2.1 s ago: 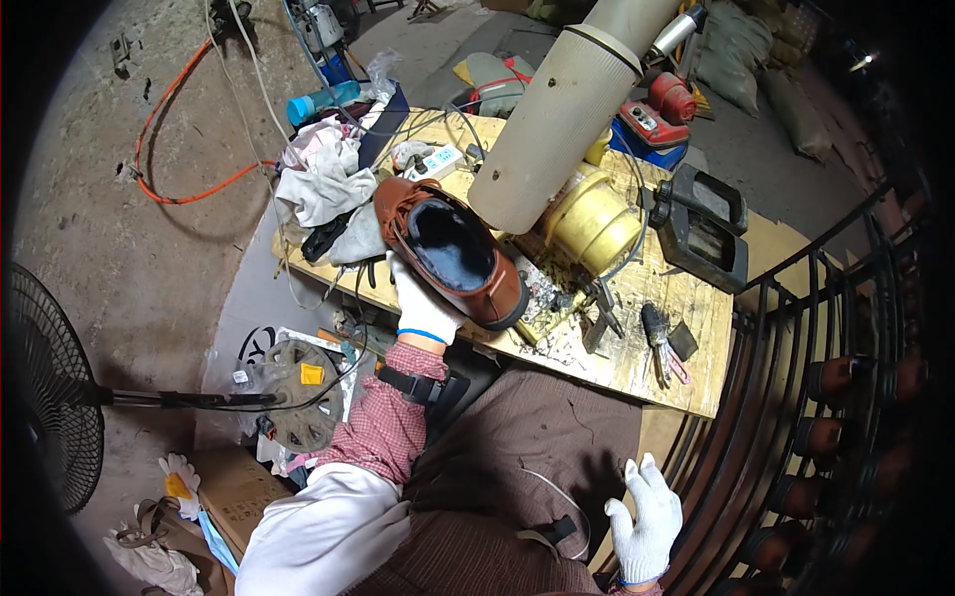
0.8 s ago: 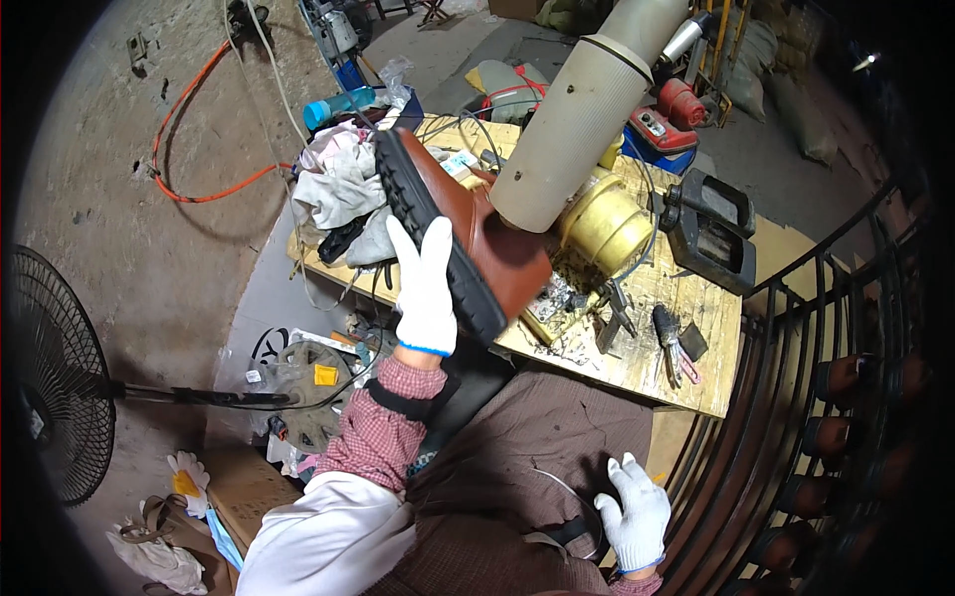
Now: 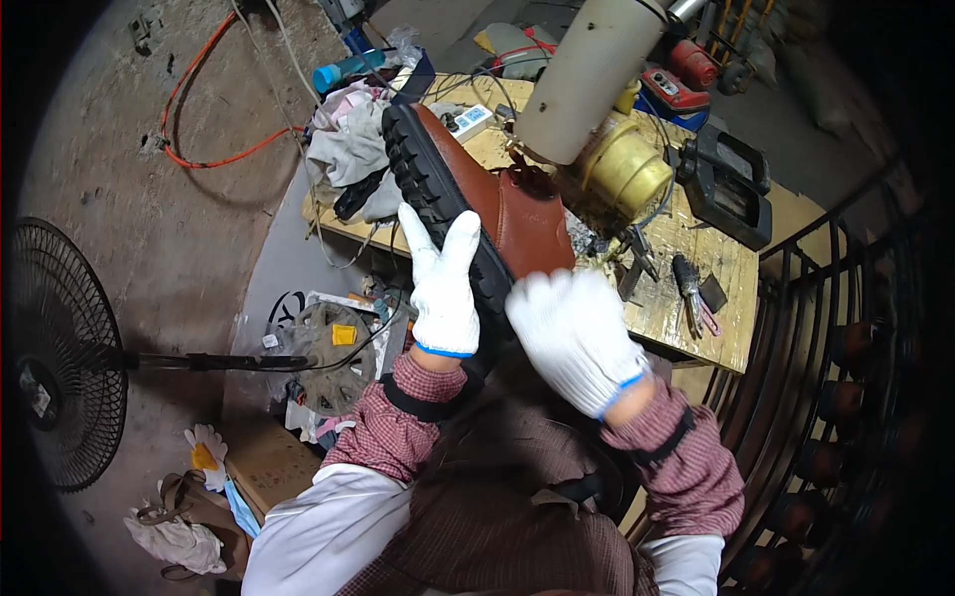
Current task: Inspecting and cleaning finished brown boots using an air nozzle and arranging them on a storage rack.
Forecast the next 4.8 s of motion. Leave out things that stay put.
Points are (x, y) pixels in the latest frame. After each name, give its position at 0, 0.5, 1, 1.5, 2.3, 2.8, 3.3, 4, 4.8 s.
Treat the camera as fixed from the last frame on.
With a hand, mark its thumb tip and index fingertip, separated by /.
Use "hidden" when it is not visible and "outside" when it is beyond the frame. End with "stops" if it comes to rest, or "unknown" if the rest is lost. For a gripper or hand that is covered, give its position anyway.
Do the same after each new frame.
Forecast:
brown leather boot: (485, 216) (477, 223) (482, 153) (487, 222) (817, 316) (863, 296) (863, 296) hidden hidden
brown leather boot: hidden hidden hidden hidden hidden hidden (745, 349) (510, 252) (530, 226)
left hand: (461, 222)/(414, 200) (404, 213)/(451, 196) (468, 160)/(426, 149) (465, 262)/(455, 218) (674, 413)/(696, 368) (605, 333)/(611, 341) (588, 327)/(635, 321) (476, 229)/(513, 224) (473, 200)/(502, 194)
right hand: (539, 342)/(536, 319) (622, 461)/(627, 448) (627, 403)/(633, 378) (526, 318)/(513, 285) (782, 384)/(801, 372) (897, 280)/(920, 259) (664, 504)/(691, 467) (618, 470)/(638, 434) (614, 464)/(630, 430)

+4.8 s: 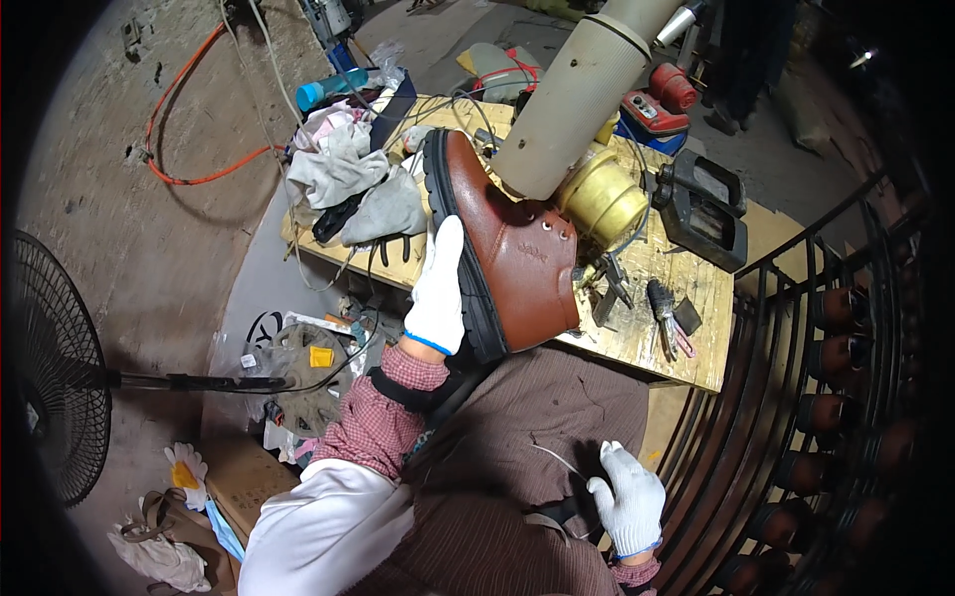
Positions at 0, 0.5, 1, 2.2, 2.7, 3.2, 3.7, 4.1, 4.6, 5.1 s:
brown leather boot: (504, 253) (483, 177) (464, 220) hidden hidden hidden hidden hidden hidden hidden
metal air nozzle with blue hose: (613, 282) (613, 282) (613, 282) (613, 282) (613, 282) (624, 291) (574, 431) (560, 456) (562, 434) (628, 278)
left hand: (449, 227)/(477, 219) (454, 165)/(412, 137) (437, 213)/(395, 203) unknown
right hand: (592, 482)/(607, 449) (603, 457)/(615, 423) (506, 312)/(492, 275) (588, 431)/(592, 407) (622, 426)/(664, 382) (613, 304)/(613, 295) (543, 444)/(558, 430) (536, 471)/(548, 462) (541, 444)/(554, 438) (600, 368)/(619, 335)

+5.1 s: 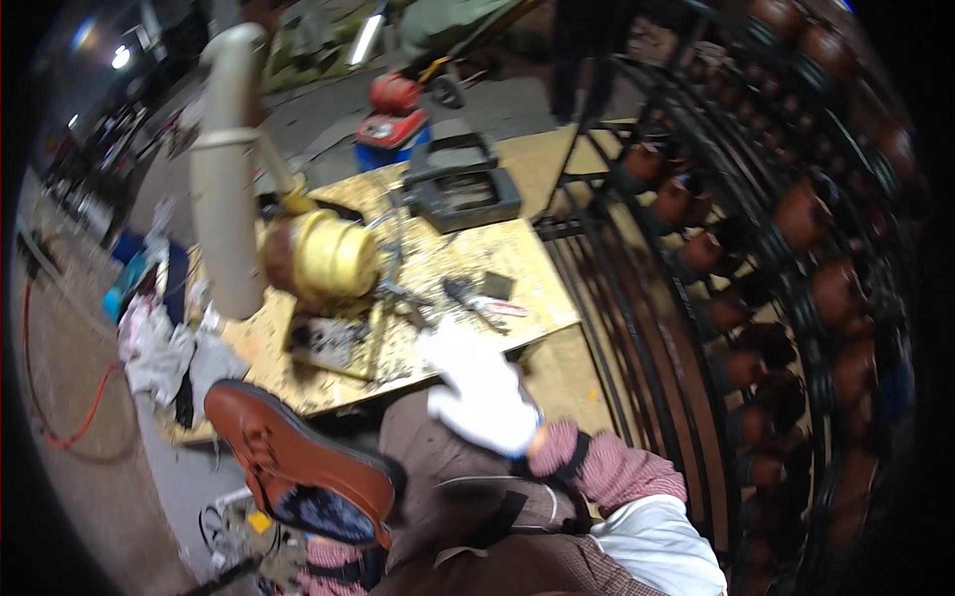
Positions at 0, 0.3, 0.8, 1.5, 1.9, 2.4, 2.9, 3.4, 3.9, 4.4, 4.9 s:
brown leather boot: hidden (458, 369) (733, 136) hidden hidden hidden hidden hidden hidden hidden hidden
brown leather boot: (798, 216) (798, 216) (798, 216) (406, 423) (270, 389) (285, 405) (282, 425) (277, 425) (273, 420) (240, 423) (241, 355)
small dark-tipped brush: (469, 298) (469, 298) (469, 298) (469, 298) (478, 293) (457, 352) (372, 427) (382, 436) (369, 431) (451, 308) (471, 301)
right hand: (435, 392)/(429, 355) (536, 484)/(524, 460) (746, 150)/(756, 132) (493, 538)/(480, 514) (499, 320)/(490, 277) (475, 379)/(467, 337) (408, 453)/(387, 403) (415, 444)/(389, 404) (417, 443)/(379, 399) (478, 336)/(467, 297) (523, 381)/(522, 338)

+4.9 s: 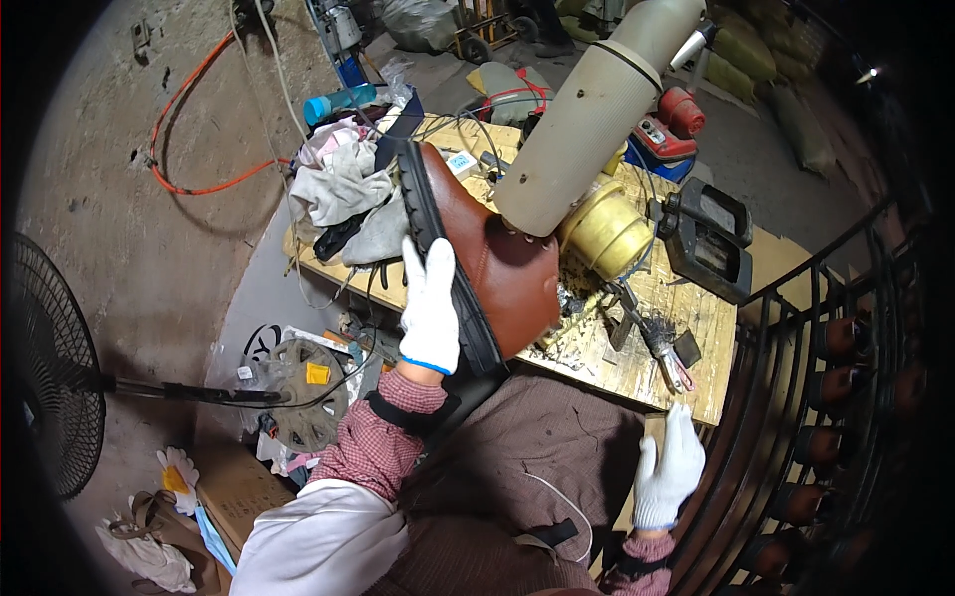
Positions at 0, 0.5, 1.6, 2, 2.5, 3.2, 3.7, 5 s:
brown leather boot: (485, 261) (475, 211) (459, 217) (434, 287) (619, 446) hidden hidden hidden
brown leather boot: hidden hidden hidden hidden hidden hidden (669, 486) (491, 311)
small dark-tipped brush: (662, 347) (662, 347) (662, 347) (662, 347) (662, 347) (662, 347) (662, 347) (679, 418)
left hand: (432, 253)/(414, 238) (455, 196)/(407, 186) (426, 204)/(392, 200) (407, 268)/(376, 256) (542, 382)/(590, 390) (567, 358)/(596, 354) (564, 392)/(615, 411) (411, 299)/(480, 290)
right hand: (650, 441)/(680, 408) (625, 449)/(644, 412) (602, 481)/(612, 448) (503, 418)/(494, 404) (559, 564)/(598, 535) unknown

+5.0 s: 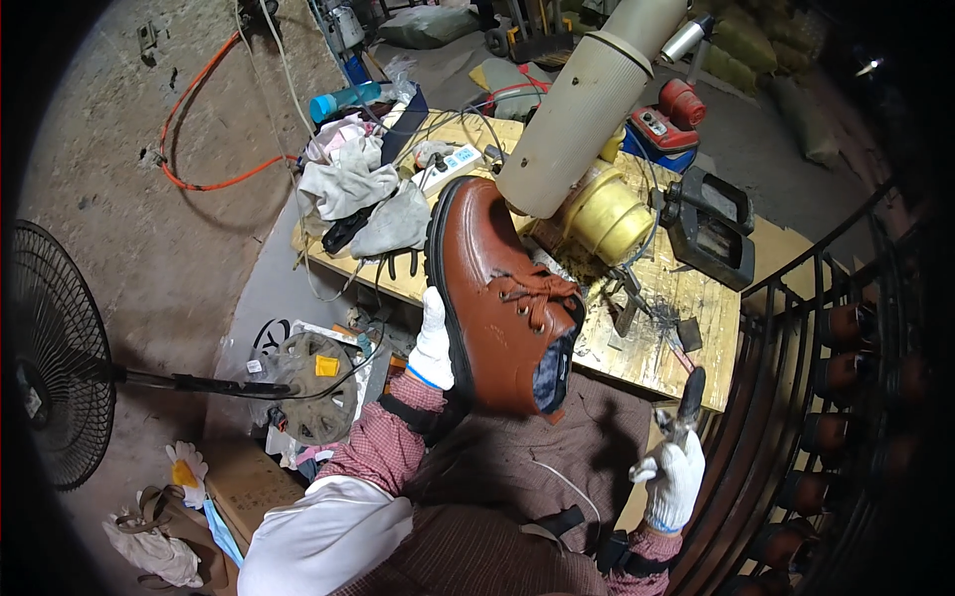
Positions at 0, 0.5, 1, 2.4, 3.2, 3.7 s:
brown leather boot: (500, 298) (507, 269) (483, 196) (472, 303) (472, 319) (478, 316)
small dark-tipped brush: (686, 405) (678, 426) (665, 340) (556, 368) (561, 346) (676, 336)
left hand: (421, 287)/(489, 278) (447, 244)/(467, 233) (458, 172)/(414, 168) (420, 281)/(454, 271) (434, 304)/(438, 284) (434, 303)/(479, 291)
right hand: (668, 446)/(664, 418) (673, 456)/(667, 439) (665, 394)/(689, 357) (566, 407)/(588, 368) (563, 389)/(587, 350) (680, 370)/(692, 338)

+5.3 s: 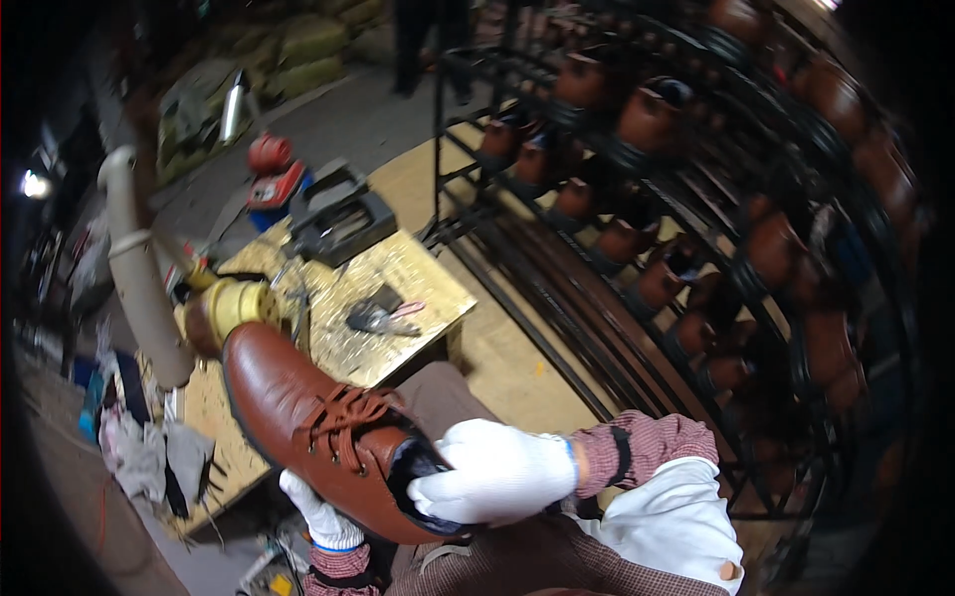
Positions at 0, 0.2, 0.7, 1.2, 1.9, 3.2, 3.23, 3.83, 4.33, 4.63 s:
brown leather boot: (340, 432) (570, 332) (737, 192) hidden hidden hidden hidden hidden hidden hidden
brown leather boot: (771, 246) (771, 246) (771, 246) (405, 391) (245, 435) (237, 488) (236, 489) (229, 487) (224, 486) (233, 437)
small dark-tipped brush: (378, 320) (378, 320) (378, 320) (378, 318) (378, 314) (336, 479) (341, 482) (314, 482) (359, 372) (377, 317)
left hand: (305, 477)/(306, 427) (327, 430)/(354, 372) (307, 444)/(336, 405) (332, 454)/(359, 413) (247, 465)/(255, 435) (231, 503)/(234, 455) (232, 502)/(234, 455) unknown
right hand: (464, 519)/(431, 496) (587, 474)/(613, 450) (776, 229)/(792, 218) (472, 503)/(453, 466) (419, 316)/(405, 286) (375, 477)/(384, 490) (376, 481)/(385, 492) (357, 484)/(363, 493) (398, 375)/(401, 379) (418, 330)/(398, 304)

